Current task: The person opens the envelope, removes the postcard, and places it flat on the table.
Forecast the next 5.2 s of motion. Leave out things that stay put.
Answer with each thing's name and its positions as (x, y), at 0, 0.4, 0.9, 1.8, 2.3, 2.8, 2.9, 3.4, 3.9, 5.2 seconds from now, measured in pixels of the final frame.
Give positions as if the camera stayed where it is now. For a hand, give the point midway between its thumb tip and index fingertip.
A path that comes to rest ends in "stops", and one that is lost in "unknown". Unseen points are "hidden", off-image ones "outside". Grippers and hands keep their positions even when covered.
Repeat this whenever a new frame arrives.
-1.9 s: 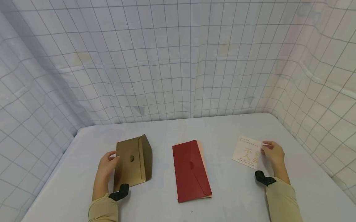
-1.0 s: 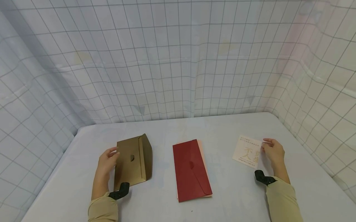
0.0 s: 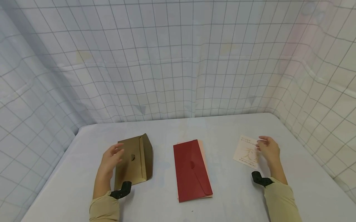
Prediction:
left hand: (117, 147) (123, 147) (127, 146) (138, 145) (146, 146) (150, 147) (151, 148) (156, 150) (158, 151) (166, 155)
right hand: (253, 139) (251, 138) (248, 137) (243, 136) (239, 137) (237, 136) (236, 136) (233, 137) (230, 137) (219, 141)

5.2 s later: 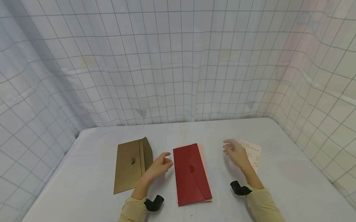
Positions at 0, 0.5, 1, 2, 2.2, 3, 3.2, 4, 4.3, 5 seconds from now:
red envelope: (192, 174) (192, 174) (192, 174) (192, 174) (192, 174) (192, 173) (192, 171) (191, 169) (191, 167) (188, 162)
left hand: (166, 159) (168, 160) (167, 160) (168, 159) (168, 159) (170, 160) (171, 159) (178, 160) (177, 158) (175, 155)
right hand: (219, 144) (214, 147) (206, 150) (197, 157) (196, 158) (194, 160) (194, 158) (194, 156) (193, 155) (188, 156)

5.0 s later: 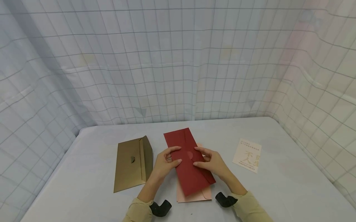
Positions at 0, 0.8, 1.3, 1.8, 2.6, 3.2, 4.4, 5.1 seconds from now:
right hand: (188, 155) (187, 156) (187, 156) (187, 155) (194, 145) (198, 141) (199, 144) (196, 149)

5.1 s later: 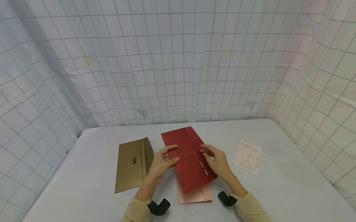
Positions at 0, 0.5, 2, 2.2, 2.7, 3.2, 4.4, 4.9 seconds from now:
red envelope: (189, 159) (189, 160) (193, 166) (194, 166) (194, 167) (194, 167) (191, 164) (190, 165)
blue postcard with white characters: hidden hidden hidden hidden hidden (206, 174) (203, 166) (204, 167)
left hand: (173, 152) (174, 153) (179, 156) (179, 156) (180, 157) (180, 157) (176, 155) (175, 155)
right hand: (196, 150) (196, 151) (191, 157) (191, 157) (192, 158) (193, 158) (194, 154) (195, 155)

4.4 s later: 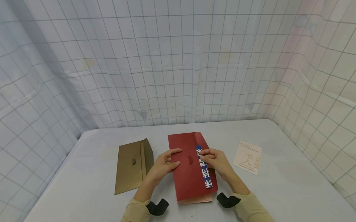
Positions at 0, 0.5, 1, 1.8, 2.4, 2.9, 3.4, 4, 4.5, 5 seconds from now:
red envelope: (191, 165) (190, 166) (190, 165) (189, 164) (187, 162) (187, 161) (187, 162) (186, 162) (183, 161) (182, 161)
blue postcard with white characters: (203, 167) (204, 167) (203, 167) (204, 164) (204, 163) (204, 162) (205, 162) (205, 161) stops
left hand: (176, 156) (175, 156) (174, 155) (172, 154) (171, 154) (169, 153) (169, 153) (168, 153) (166, 152) (164, 152)
right hand: (194, 155) (195, 156) (195, 156) (198, 154) (199, 152) (200, 151) (201, 151) (203, 150) (205, 149) (207, 148)

